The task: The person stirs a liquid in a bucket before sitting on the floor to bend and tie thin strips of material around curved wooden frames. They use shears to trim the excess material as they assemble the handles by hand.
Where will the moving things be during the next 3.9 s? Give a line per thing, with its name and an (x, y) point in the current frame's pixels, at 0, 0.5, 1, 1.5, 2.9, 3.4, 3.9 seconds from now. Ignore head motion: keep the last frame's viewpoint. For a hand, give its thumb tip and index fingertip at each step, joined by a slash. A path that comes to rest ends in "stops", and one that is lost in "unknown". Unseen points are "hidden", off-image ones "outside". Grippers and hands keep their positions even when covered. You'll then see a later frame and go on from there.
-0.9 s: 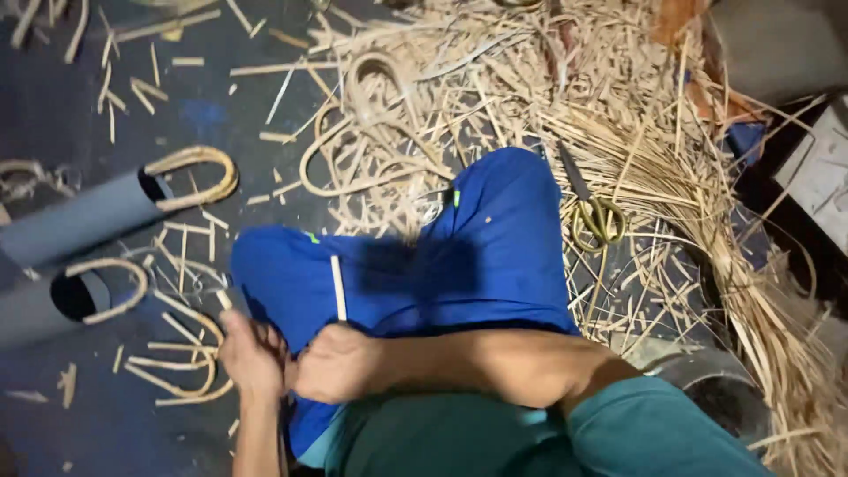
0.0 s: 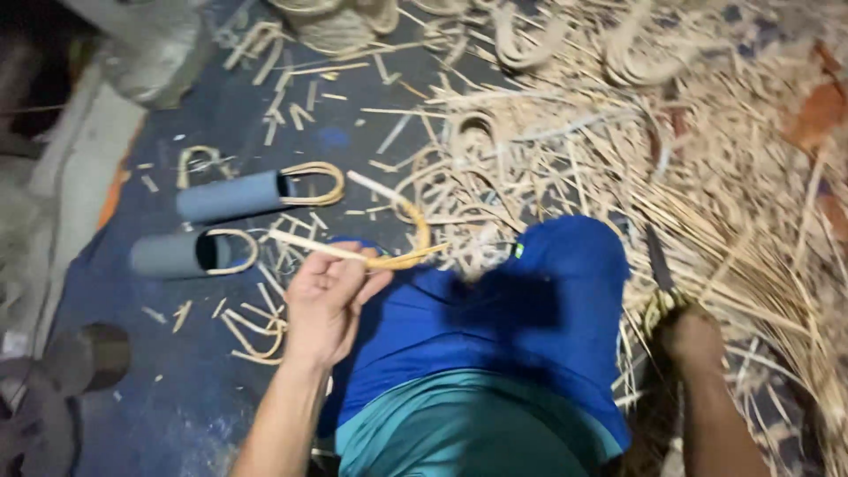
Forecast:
U-shaped wrapped rattan handle: (387, 238) (396, 250) (429, 250) (448, 268) (455, 300) (445, 321) (420, 249)
shears with yellow-green handles: (665, 288) (640, 338) (543, 309) (539, 321) (613, 227) stops
left hand: (352, 264)/(353, 250) (393, 265)/(385, 249) (418, 278)/(409, 264) (444, 301)/(434, 285) (451, 336)/(459, 324) (426, 348)/(404, 290) (410, 322)/(400, 298)
right hand: (656, 324)/(679, 317) (618, 359)/(650, 316) (529, 352)/(556, 300) (525, 370)/(558, 308) (455, 344)/(462, 244) (462, 376)/(451, 278) (421, 285)/(417, 226)

